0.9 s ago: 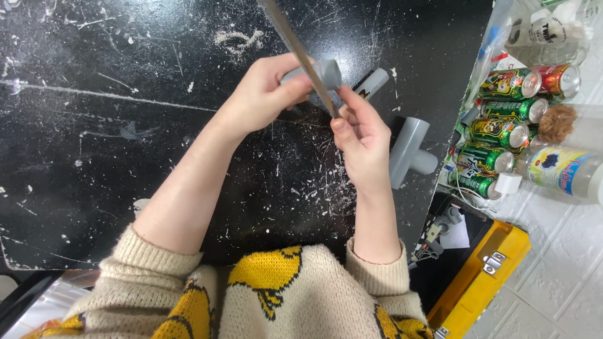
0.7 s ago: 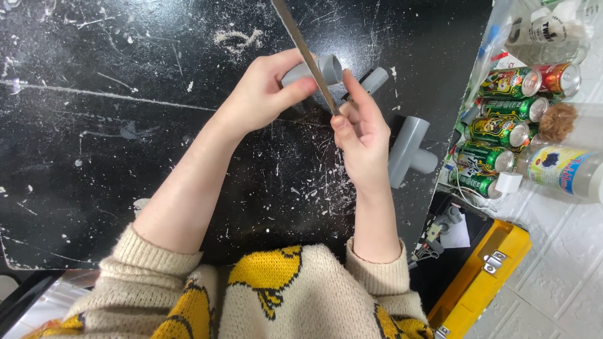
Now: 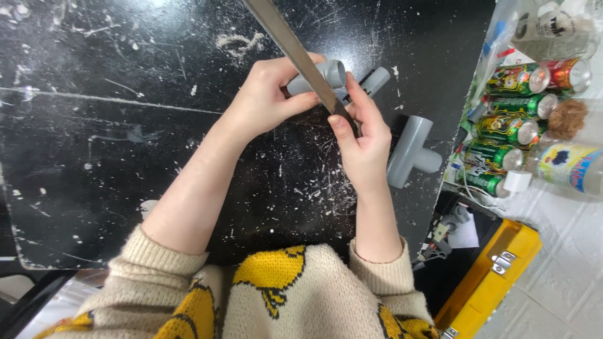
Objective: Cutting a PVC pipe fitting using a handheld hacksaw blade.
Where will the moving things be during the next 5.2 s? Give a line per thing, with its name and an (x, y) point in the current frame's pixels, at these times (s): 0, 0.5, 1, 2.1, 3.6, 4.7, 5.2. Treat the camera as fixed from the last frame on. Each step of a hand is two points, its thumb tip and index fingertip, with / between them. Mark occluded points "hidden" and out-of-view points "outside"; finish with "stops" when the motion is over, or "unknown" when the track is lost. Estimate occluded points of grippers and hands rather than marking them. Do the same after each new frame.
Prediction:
short gray PVC pipe: (318, 79) (316, 76) (316, 74) (315, 80) (317, 73) (324, 96) (324, 78)
long metal saw blade with black handle: (301, 58) (306, 49) (312, 51) (314, 53) (299, 57) (368, 64) (362, 57)
left hand: (323, 94)/(331, 73) (326, 87)/(327, 63) (325, 89)/(325, 57) (325, 95)/(326, 65) (316, 82)/(326, 56) (329, 106)/(336, 82) (326, 92)/(326, 65)
right hand: (333, 118)/(350, 78) (339, 114)/(354, 76) (338, 111)/(346, 77) (340, 112)/(341, 82) (324, 116)/(336, 94) (343, 105)/(346, 85) (354, 105)/(349, 83)

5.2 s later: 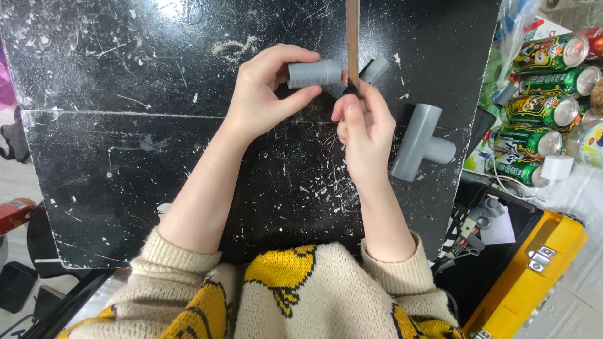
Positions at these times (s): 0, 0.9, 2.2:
long metal saw blade with black handle: (352, 47) (313, 49) (288, 52)
left hand: (318, 87)/(315, 60) (314, 85)/(305, 68) (309, 89)/(316, 55)
right hand: (349, 98)/(343, 76) (335, 104)/(340, 71) (320, 110)/(343, 68)

